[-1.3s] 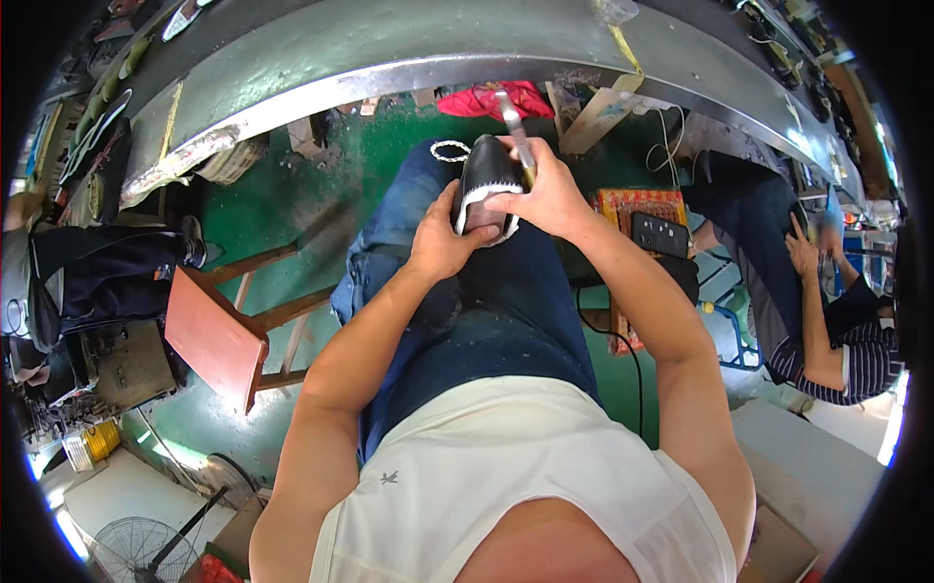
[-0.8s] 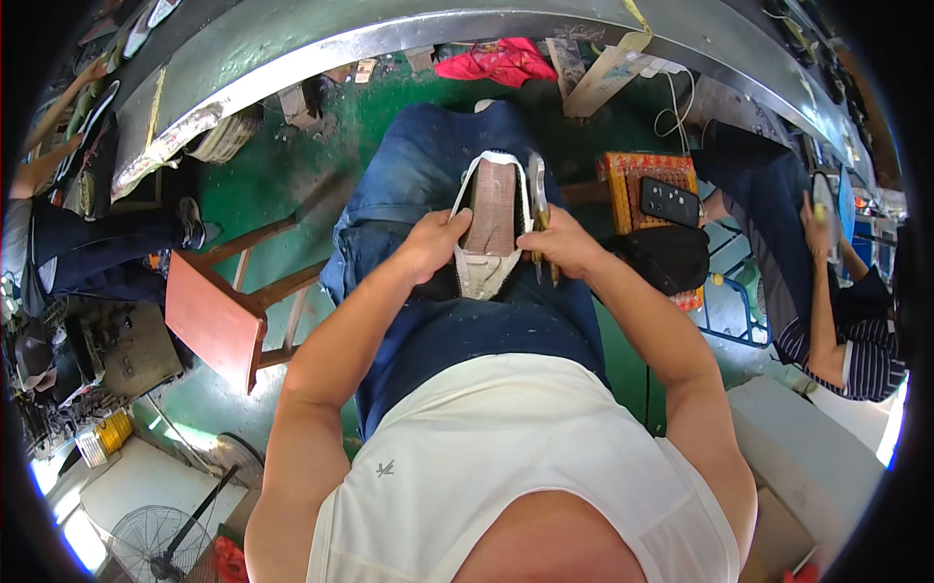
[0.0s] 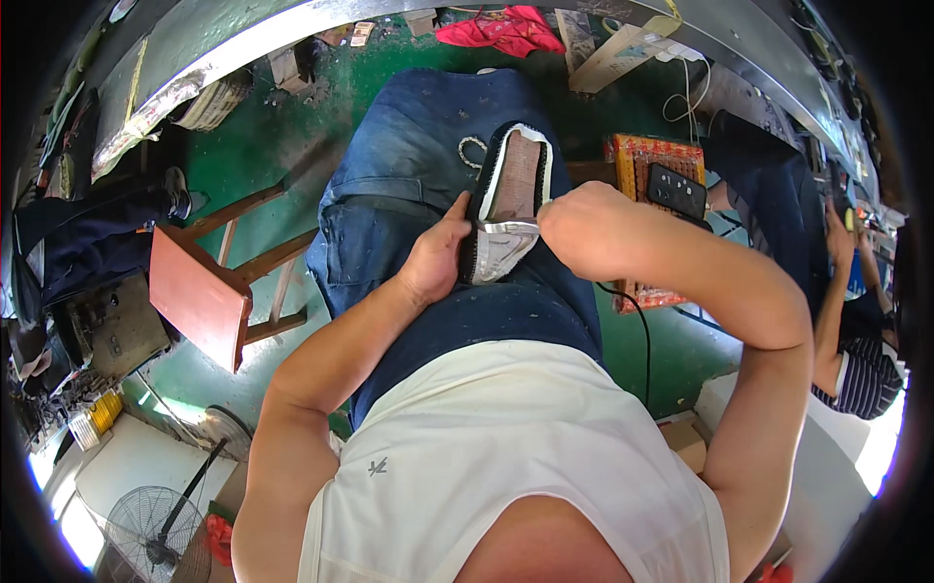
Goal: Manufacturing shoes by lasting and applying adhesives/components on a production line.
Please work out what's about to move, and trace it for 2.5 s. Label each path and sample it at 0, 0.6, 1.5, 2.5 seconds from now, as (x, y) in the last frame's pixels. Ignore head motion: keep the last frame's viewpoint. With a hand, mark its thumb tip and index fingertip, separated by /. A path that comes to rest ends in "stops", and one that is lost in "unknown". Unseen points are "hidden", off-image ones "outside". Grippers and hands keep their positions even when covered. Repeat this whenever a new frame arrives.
black shoe upper on a last: (508, 201) (491, 186) (499, 188) (475, 149)
metal lasting pliers: (522, 227) (510, 237) (544, 149) (586, 208)
left hand: (470, 207)/(482, 194) (445, 190)/(450, 183) (487, 215)/(502, 177) (478, 156)/(452, 84)
right hand: (574, 250)/(567, 233) (539, 258)/(538, 238) (553, 188)/(564, 193) (585, 215)/(573, 229)

